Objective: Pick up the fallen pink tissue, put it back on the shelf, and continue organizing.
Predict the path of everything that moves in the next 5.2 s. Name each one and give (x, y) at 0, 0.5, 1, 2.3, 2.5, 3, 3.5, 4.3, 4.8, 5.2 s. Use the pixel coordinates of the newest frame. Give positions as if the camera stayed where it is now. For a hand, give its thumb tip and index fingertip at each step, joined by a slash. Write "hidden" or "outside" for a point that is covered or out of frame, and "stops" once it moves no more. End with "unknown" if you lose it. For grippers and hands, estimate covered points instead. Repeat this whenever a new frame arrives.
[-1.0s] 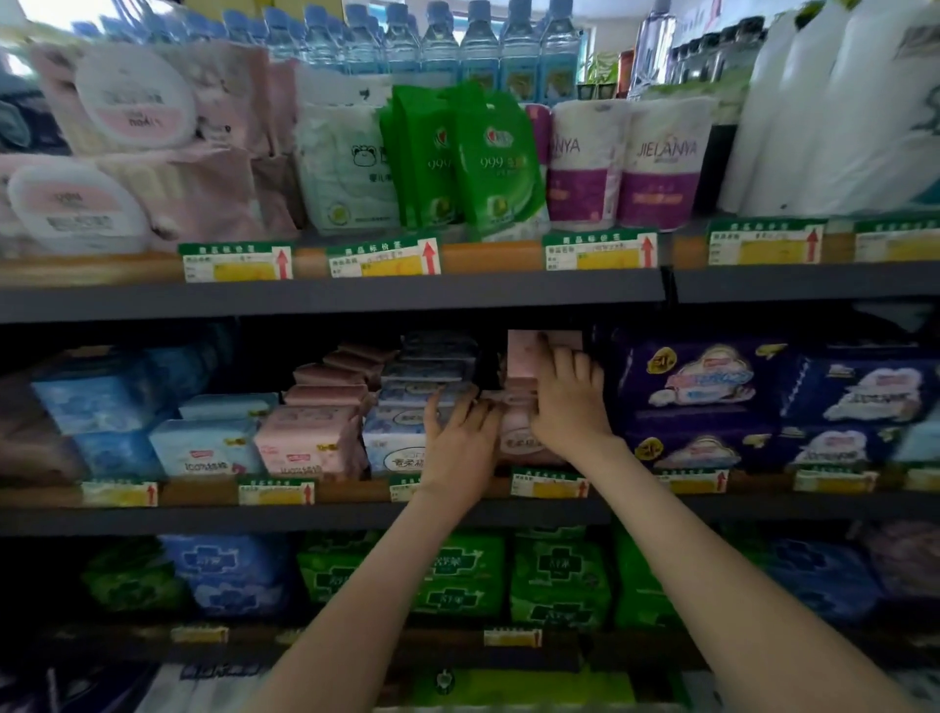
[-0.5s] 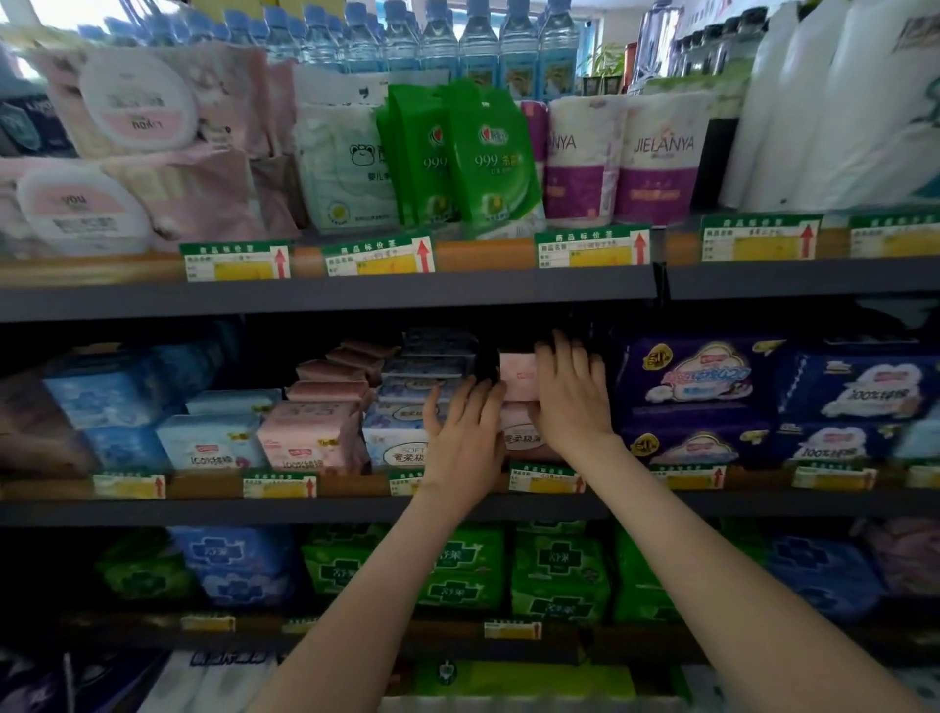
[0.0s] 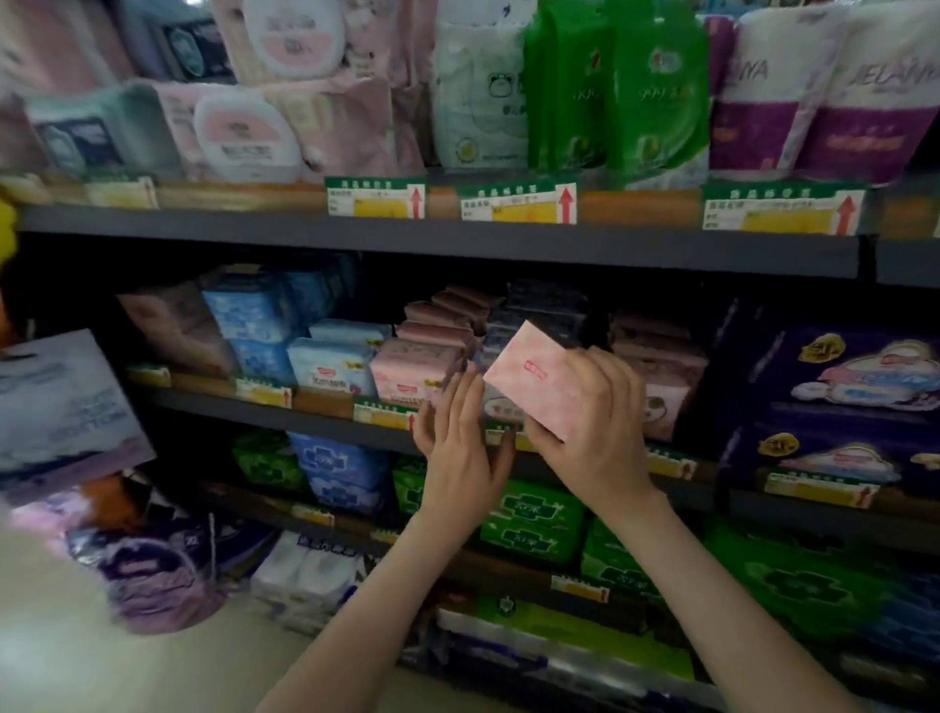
small pink tissue pack: (535, 378) (215, 370) (164, 302) (178, 310) (178, 310) hidden hidden hidden hidden hidden
left hand: (508, 428)/(477, 372) (214, 412)/(165, 369) (133, 352)/(123, 302) (288, 394)/(287, 346) (371, 418)/(384, 378) (765, 557)/(784, 478) outside outside outside outside
right hand: (528, 405)/(569, 347) (200, 404)/(223, 344) (152, 317)/(172, 284) (305, 366)/(316, 330) (386, 392)/(417, 367) (889, 593)/outside outside outside outside outside

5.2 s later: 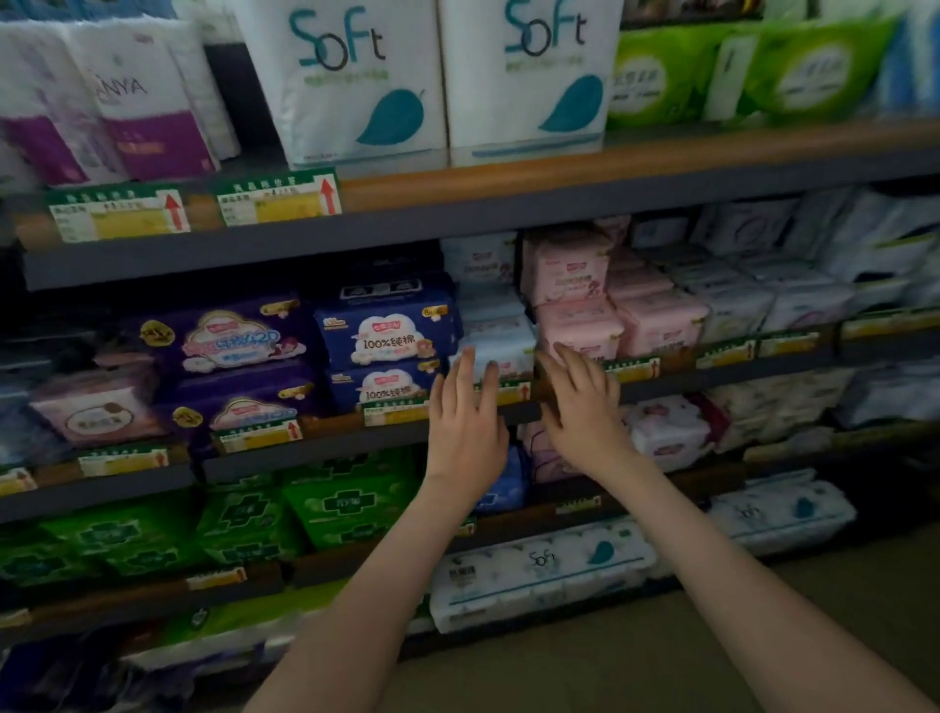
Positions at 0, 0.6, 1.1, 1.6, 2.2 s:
left hand: (495, 433)/(486, 375) (659, 442)/(648, 398) (786, 455)/(770, 419) (796, 432)/(783, 387) (785, 419)/(775, 376)
right hand: (547, 408)/(543, 353) (718, 451)/(699, 420) (826, 470)/(816, 430) (819, 420)/(832, 378) (795, 389)/(787, 365)

